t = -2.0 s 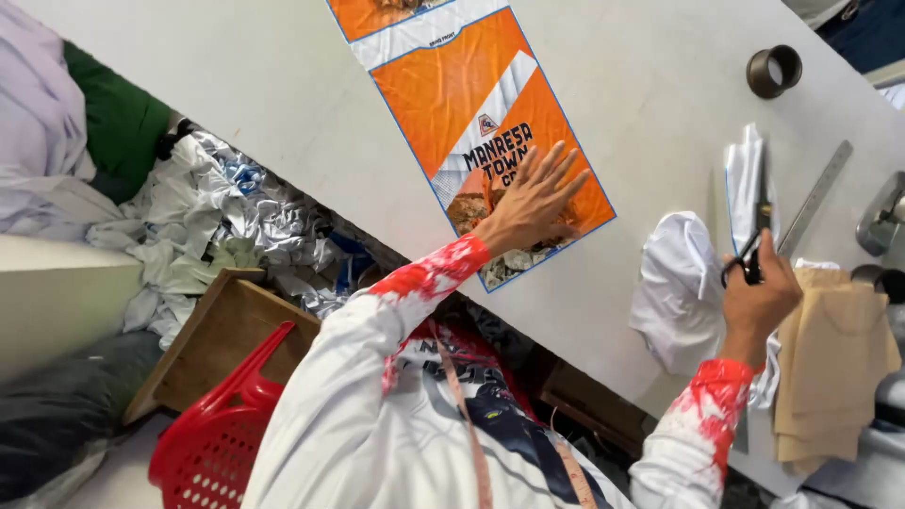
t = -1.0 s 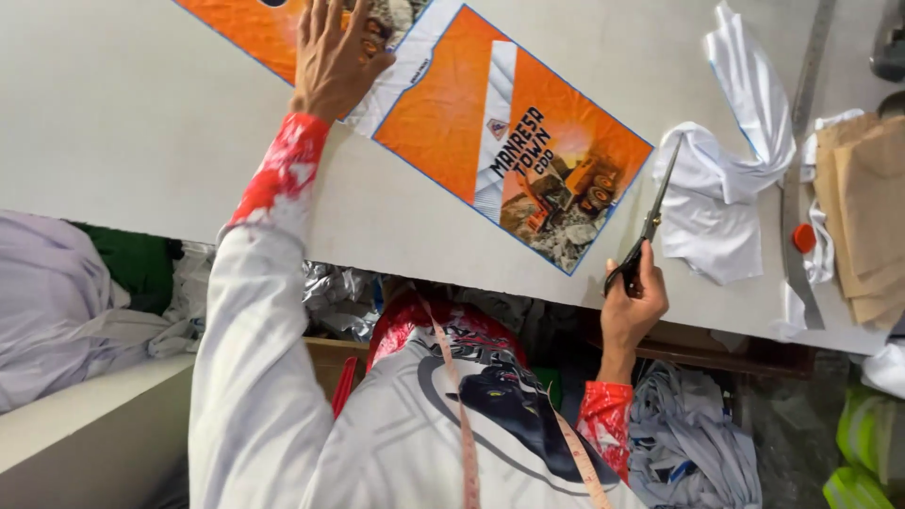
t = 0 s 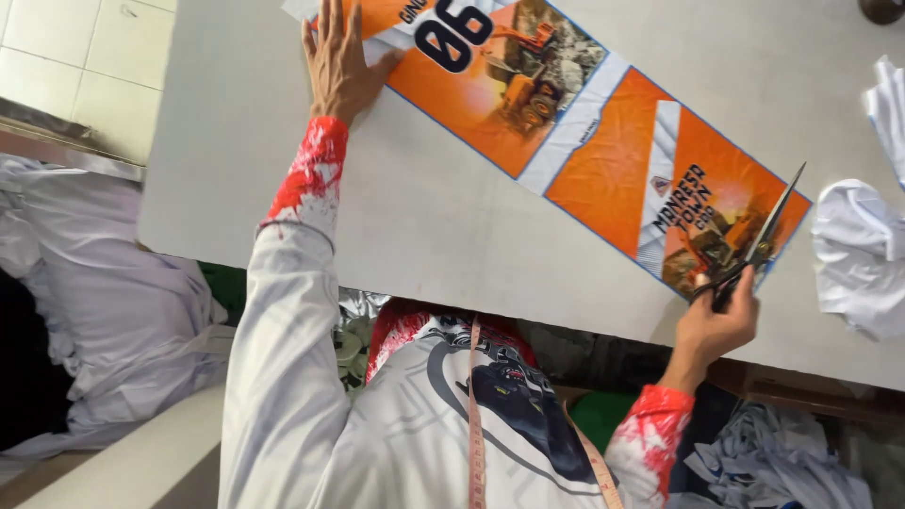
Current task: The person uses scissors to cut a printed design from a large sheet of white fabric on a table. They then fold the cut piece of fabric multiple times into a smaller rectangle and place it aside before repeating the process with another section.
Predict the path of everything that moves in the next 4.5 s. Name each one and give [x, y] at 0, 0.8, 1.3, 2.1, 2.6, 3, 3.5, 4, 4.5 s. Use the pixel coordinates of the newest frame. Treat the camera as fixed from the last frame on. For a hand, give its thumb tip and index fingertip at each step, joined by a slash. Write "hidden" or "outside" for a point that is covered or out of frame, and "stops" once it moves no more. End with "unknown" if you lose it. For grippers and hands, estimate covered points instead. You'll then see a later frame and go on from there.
black-handled tailor's scissors: [754, 252] [744, 102] [730, 144] [370, 292] [292, 272] [295, 264] [284, 256] [283, 253] [270, 267]
orange and white printed fabric panel: [573, 127] [479, 106] [420, 125] stops
left hand: [400, 49]/outside [266, 153]/[222, 143] [155, 159]/[127, 155] [234, 143]/[205, 47] [237, 156]/[228, 72] [240, 159]/[229, 73] [241, 160]/[230, 74] [239, 160]/[229, 73] [228, 155]/[222, 69]
right hand: [708, 281]/[752, 267] [729, 148]/[748, 108] [707, 182]/[743, 147] [355, 355]/[377, 304] [275, 323]/[298, 287] [279, 312]/[300, 283] [269, 304]/[287, 271] [270, 297]/[287, 267] [242, 317]/[279, 282]

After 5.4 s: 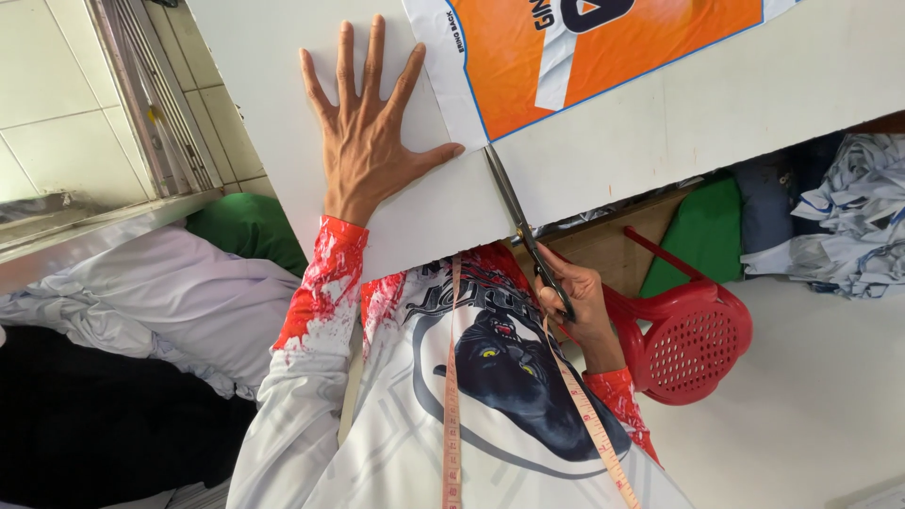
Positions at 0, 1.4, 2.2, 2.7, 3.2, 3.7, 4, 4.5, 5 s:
black-handled tailor's scissors: [525, 233] [574, 245] [594, 244] [636, 228] [793, 191] outside outside outside outside
orange and white printed fabric panel: [608, 40] [608, 40] [608, 40] [608, 40] [608, 40] [608, 40] [608, 40] outside outside
left hand: [469, 144]/[424, 44] [459, 143]/[418, 48] [446, 144]/[406, 43] [441, 145]/[402, 46] [455, 71]/[426, 9] [354, 122]/[286, 68] [393, 155]/[318, 156] [337, 184]/[312, 195] [352, 184]/[338, 194]
right hand: [540, 291]/[539, 244] [575, 304]/[582, 260] [579, 303]/[591, 259] [600, 279]/[624, 245] [711, 223]/[759, 212] [867, 131]/[903, 107] [883, 86]/outside outside outside

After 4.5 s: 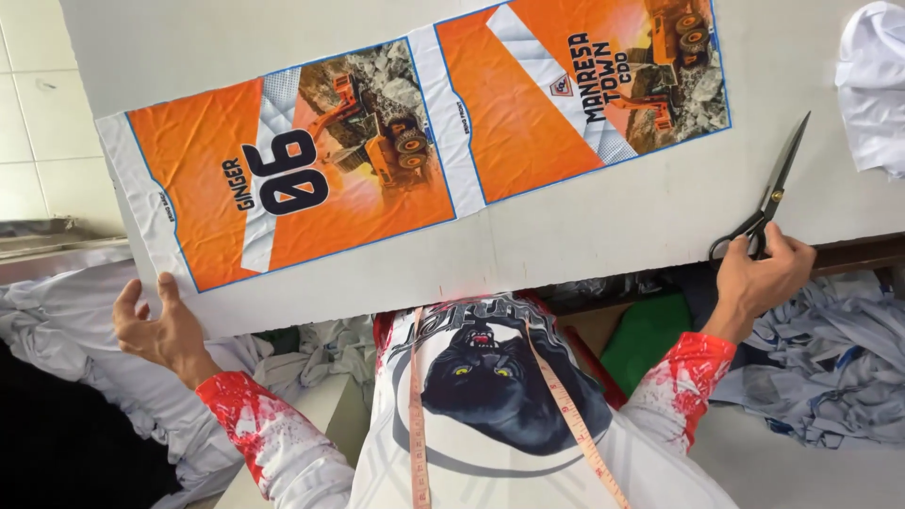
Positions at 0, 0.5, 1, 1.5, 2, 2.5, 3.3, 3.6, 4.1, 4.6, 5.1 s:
black-handled tailor's scissors: [769, 202] [706, 224] stops
orange and white printed fabric panel: [431, 130] [430, 125] [423, 126] [426, 129] [440, 119] [444, 124] [473, 118] [336, 156] [339, 175] [348, 164] [358, 200]
left hand: [162, 275]/[137, 281] [139, 284]/[163, 282] [148, 281]/[157, 271] [151, 277]/[165, 275] [155, 271]/[167, 269] [154, 278]/[161, 277] [141, 278]/[152, 278] [144, 282]/[147, 281] [236, 231]/[224, 247] [232, 213]/[230, 214] [188, 216]/[202, 226]
right hand: [746, 237]/[763, 229] [714, 94]/[760, 80] [757, 83]/[774, 87] [760, 73]/[771, 86] [747, 72]/[748, 77] [756, 67]/[758, 81] outside [272, 211]/[247, 195] [500, 154]/[523, 155] [491, 179]/[508, 186] [507, 235]/[520, 214]

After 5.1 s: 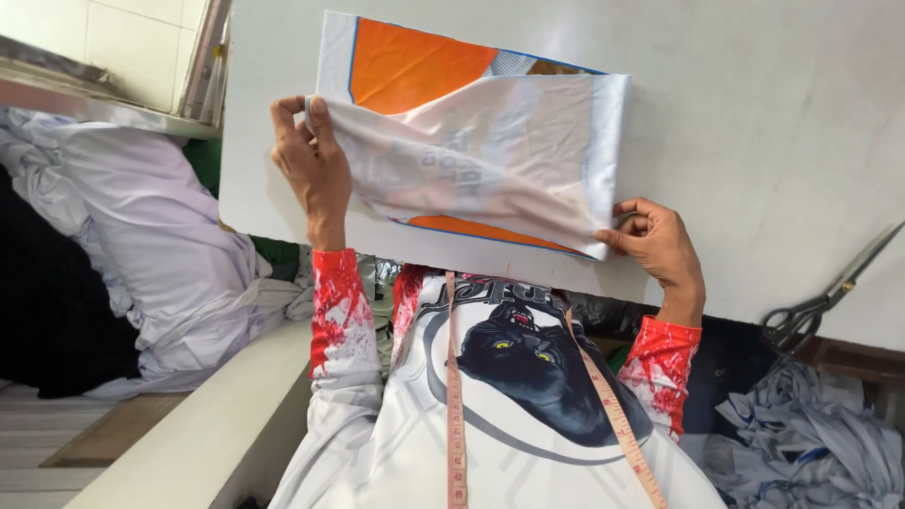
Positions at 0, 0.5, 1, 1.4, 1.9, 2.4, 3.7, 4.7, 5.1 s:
orange and white printed fabric panel: [471, 148] [476, 143] [489, 146] [502, 156] [503, 141] [500, 141] [524, 151] [524, 111] [514, 125]
left hand: [314, 102]/[314, 117] [352, 137]/[322, 81] [354, 113]/[329, 87] [380, 72]/[355, 58] [381, 42]/[379, 17] [371, 163]/[345, 171] [377, 171]/[370, 181] [377, 166]/[367, 151] [364, 179]/[358, 167]
right hand: [595, 234]/[610, 219] [618, 94]/[635, 112] [641, 108]/[651, 118] [637, 101]/[661, 119] [662, 94]/[668, 110] [611, 217]/[643, 228] [677, 218]/[678, 226] [659, 203]/[678, 187] [624, 237]/[633, 245]

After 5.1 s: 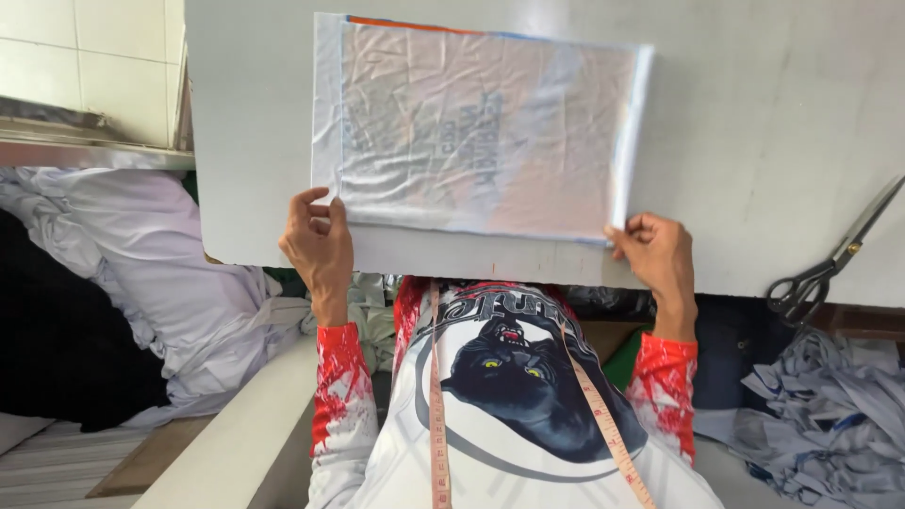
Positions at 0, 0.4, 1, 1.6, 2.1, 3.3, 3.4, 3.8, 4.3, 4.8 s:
orange and white printed fabric panel: [478, 131] [484, 170] [480, 167] [481, 167] [473, 161] [454, 165] [456, 164] [479, 154] [472, 137] [464, 116]
left hand: [333, 205]/[325, 195] [321, 155]/[321, 165] [360, 55]/[347, 59] [351, 47]/[348, 52] [322, 28]/[314, 24] [302, 210]/[295, 217] [302, 210]/[296, 216] [338, 131]/[319, 113] unknown
right hand: [607, 231]/[617, 238] [645, 187]/[657, 193] [633, 123]/[647, 145] [638, 122]/[652, 145] [632, 122]/[649, 146] [613, 123]/[639, 130] [615, 120]/[640, 125] [628, 127]/[638, 135] [640, 135]/[645, 128] [643, 130]/[632, 127]

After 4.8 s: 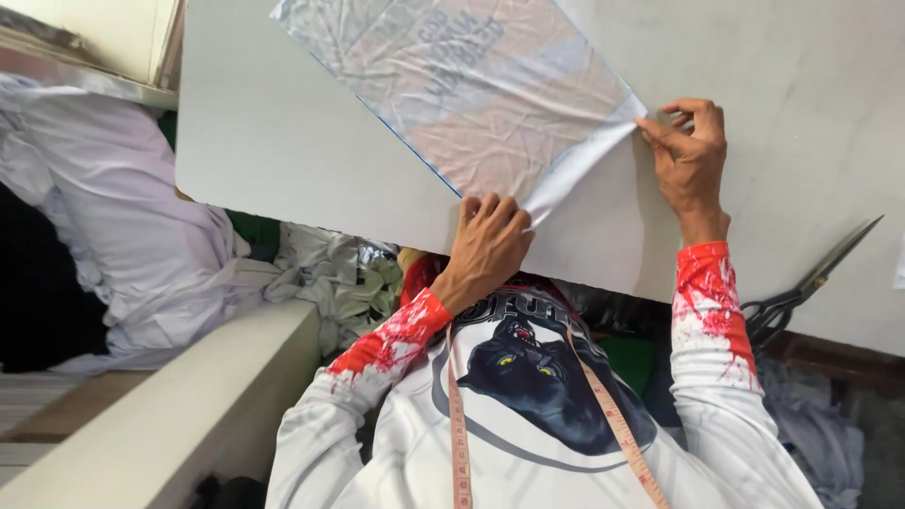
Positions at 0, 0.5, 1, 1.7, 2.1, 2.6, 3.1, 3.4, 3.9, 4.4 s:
orange and white printed fabric panel: [474, 78] [511, 118] [506, 111] [503, 117] [482, 86] [467, 86] [482, 83] [481, 84] [494, 97] [495, 108]
left hand: [531, 234]/[523, 222] [527, 238]/[523, 240] [530, 248]/[527, 255] [499, 237]/[506, 234] [380, 83]/[391, 88] [362, 69]/[354, 57] [448, 179]/[442, 184] [437, 170]/[432, 154] [463, 186]/[466, 188] [426, 190]/[424, 191]
right hand: [647, 122]/[638, 118] [643, 121]/[641, 120] [652, 133]/[649, 132] [700, 139]/[693, 131] outside outside [582, 139]/[583, 132] [571, 140]/[574, 126] [579, 169]/[577, 168] [571, 185]/[567, 183]

